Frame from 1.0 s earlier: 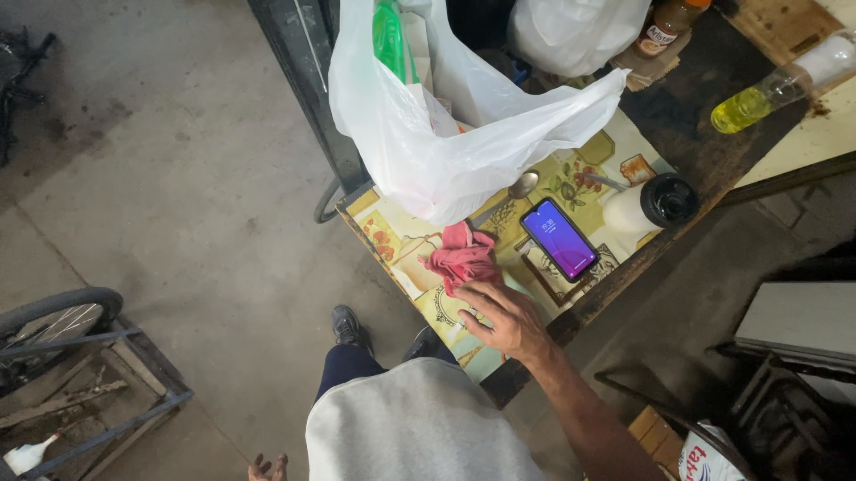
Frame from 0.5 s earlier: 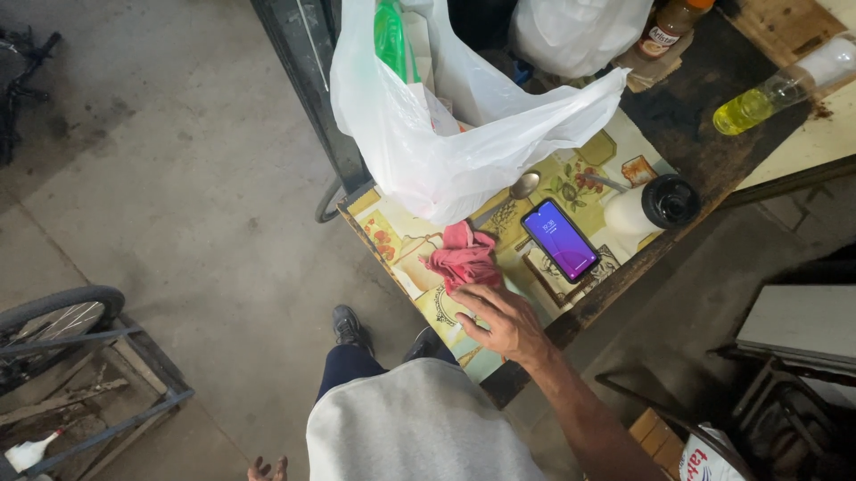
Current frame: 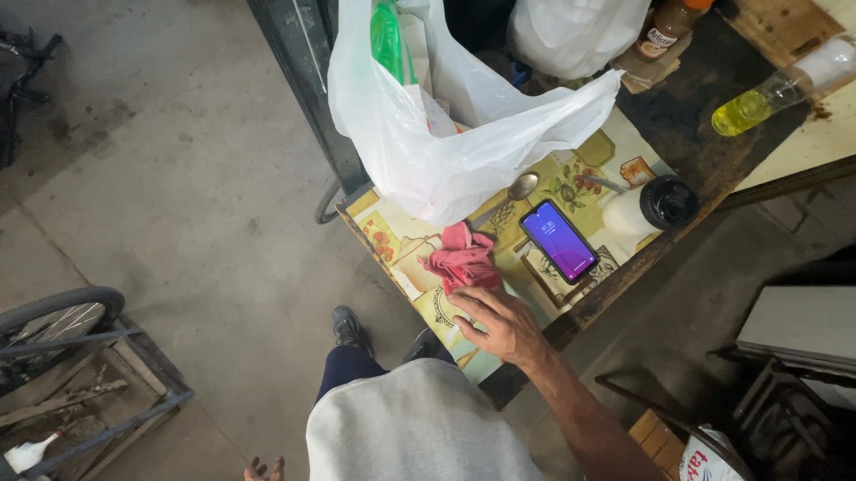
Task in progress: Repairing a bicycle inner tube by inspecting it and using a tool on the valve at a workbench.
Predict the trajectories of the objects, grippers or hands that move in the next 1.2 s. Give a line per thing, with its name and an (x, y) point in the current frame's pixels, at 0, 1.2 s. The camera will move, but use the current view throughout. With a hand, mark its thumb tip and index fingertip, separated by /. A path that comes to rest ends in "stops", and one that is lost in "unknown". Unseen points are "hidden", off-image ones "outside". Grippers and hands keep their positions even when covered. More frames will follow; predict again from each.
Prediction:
right hand: (456, 315)/(450, 298) (435, 325)/(426, 310)

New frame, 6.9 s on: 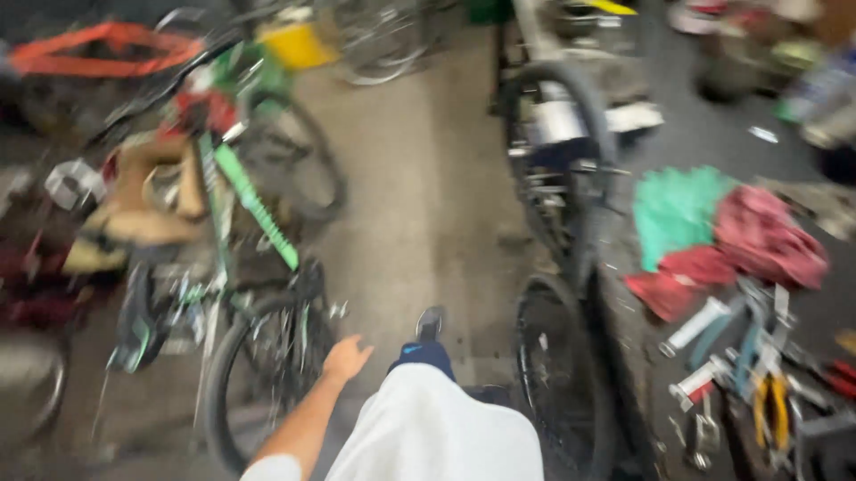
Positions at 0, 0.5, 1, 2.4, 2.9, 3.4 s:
left hand: (371, 345)/(359, 335) (333, 391)/(323, 393) (297, 351)/(296, 355) (302, 304)/(303, 304) unknown

